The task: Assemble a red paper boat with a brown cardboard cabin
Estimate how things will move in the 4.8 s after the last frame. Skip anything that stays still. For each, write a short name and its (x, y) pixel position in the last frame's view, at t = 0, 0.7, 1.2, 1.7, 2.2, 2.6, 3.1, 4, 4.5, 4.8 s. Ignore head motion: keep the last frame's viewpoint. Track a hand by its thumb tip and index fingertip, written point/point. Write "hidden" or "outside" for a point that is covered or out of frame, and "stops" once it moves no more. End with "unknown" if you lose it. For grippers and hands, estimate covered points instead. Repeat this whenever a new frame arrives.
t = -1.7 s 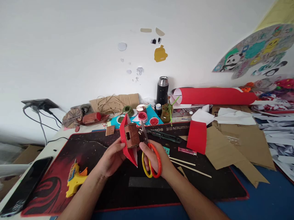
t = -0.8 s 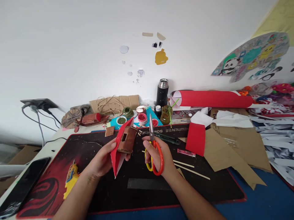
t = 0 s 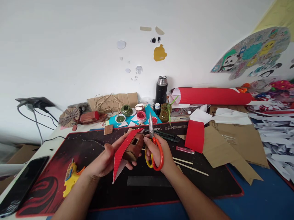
red paper boat with brown cardboard cabin: (128, 149) (128, 144) (128, 146) (111, 134) (108, 135) (111, 137) (116, 140) (121, 140) stops
scissors with red and yellow handles: (153, 142) (152, 143) (151, 144) (149, 144) (144, 150) (139, 154) stops
left hand: (108, 144)/(132, 131) (132, 155)/(133, 131) (131, 154)/(131, 134) (124, 139)/(120, 131) (122, 136)/(115, 130) (125, 138)/(118, 134) (131, 143)/(117, 133) (133, 145)/(116, 135) stops
right hand: (142, 136)/(144, 139) (144, 135)/(145, 141) (142, 137)/(143, 143) (143, 136)/(140, 143) (139, 144)/(133, 147) (128, 154)/(131, 156) (128, 153)/(132, 157) (128, 152)/(135, 158) (128, 151)/(136, 159) (129, 151)/(138, 159)

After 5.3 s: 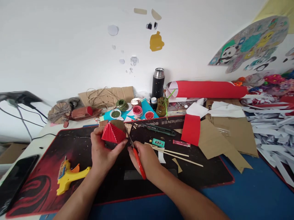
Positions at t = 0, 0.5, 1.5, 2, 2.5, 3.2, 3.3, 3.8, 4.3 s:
red paper boat with brown cardboard cabin: (114, 132) (111, 132) (112, 132) (110, 129) (109, 128) (108, 127) (110, 128) (114, 130) (116, 130)
right hand: (129, 149)/(131, 156) (121, 152)/(130, 156) (124, 152)/(134, 156) (129, 151)/(136, 157) (126, 147)/(132, 155) (124, 149)/(129, 154) stops

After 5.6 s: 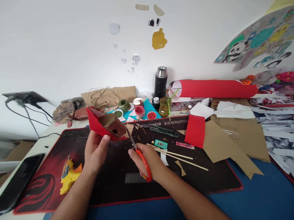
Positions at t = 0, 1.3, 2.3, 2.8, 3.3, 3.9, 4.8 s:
red paper boat with brown cardboard cabin: (107, 125) (113, 128) (120, 129) (119, 128) (109, 125) (106, 125) (115, 127)
left hand: (109, 135)/(107, 124) (113, 136)/(108, 123) (118, 138)/(114, 124) (118, 136)/(115, 123) (108, 132)/(110, 123) (102, 131)/(108, 123) (110, 134)/(113, 125)
right hand: (128, 151)/(133, 158) (123, 152)/(130, 157) (127, 146)/(135, 158) (129, 148)/(136, 158) (129, 148)/(134, 157) (121, 156)/(128, 160) (125, 151)/(134, 160)

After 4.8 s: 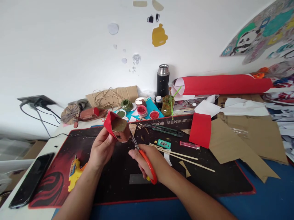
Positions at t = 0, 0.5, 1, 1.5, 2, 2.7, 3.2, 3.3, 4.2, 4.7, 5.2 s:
red paper boat with brown cardboard cabin: (117, 128) (111, 124) (109, 125) (109, 126) (109, 128) (119, 133) (119, 132) (120, 132) (122, 131) stops
left hand: (113, 134)/(115, 125) (111, 133)/(113, 125) (118, 133)/(107, 122) (121, 134)/(106, 127) (122, 136)/(104, 129) (131, 140)/(111, 132) (132, 140)/(111, 131) (132, 140)/(112, 131) (135, 140)/(115, 131) stops
right hand: (128, 151)/(137, 160) (131, 145)/(136, 154) (123, 159)/(132, 151) (122, 169)/(128, 153) (127, 151)/(130, 155) (125, 153)/(134, 159) (125, 153)/(133, 158) (125, 152)/(133, 158) (128, 148)/(134, 158) (129, 147)/(133, 156) (131, 146)/(134, 155)

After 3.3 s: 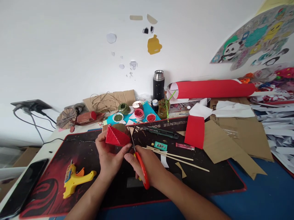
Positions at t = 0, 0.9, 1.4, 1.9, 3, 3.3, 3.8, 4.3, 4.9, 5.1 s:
red paper boat with brown cardboard cabin: (117, 135) (119, 134) (119, 134) (121, 134) (108, 128) (109, 128) (113, 130) (122, 134) (127, 136) (125, 134)
scissors with red and yellow handles: (136, 155) (138, 154) (138, 153) (138, 153) (142, 149) (138, 150) (142, 147) (146, 145) stops
left hand: (130, 143)/(109, 134) (133, 142)/(112, 135) (133, 142)/(112, 134) (133, 142)/(114, 134) (114, 133)/(108, 129) (114, 134)/(110, 128) (109, 132)/(112, 127) (117, 134)/(121, 131) (123, 136)/(125, 130) (119, 133)/(125, 130)
right hand: (123, 155)/(130, 161) (125, 150)/(132, 160) (126, 149)/(130, 159) (129, 149)/(131, 158) (131, 145)/(134, 154) (124, 153)/(131, 157) (129, 146)/(134, 150) (134, 141)/(137, 146) stops

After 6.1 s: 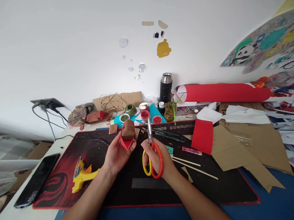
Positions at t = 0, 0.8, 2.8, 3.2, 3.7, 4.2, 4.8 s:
red paper boat with brown cardboard cabin: (128, 134) (117, 128) hidden (113, 142) (111, 140) (112, 135) (110, 129)
scissors with red and yellow handles: (151, 148) (150, 148) (144, 157) (144, 156) (146, 154) (144, 152) (147, 151)
left hand: (123, 132)/(129, 129) (116, 133)/(117, 126) unknown
right hand: (142, 141)/(142, 147) (145, 142)/(139, 147) (128, 157)/(138, 163) (129, 156)/(142, 165) (133, 152)/(143, 161) (135, 153)/(135, 156) (137, 147)/(139, 156)

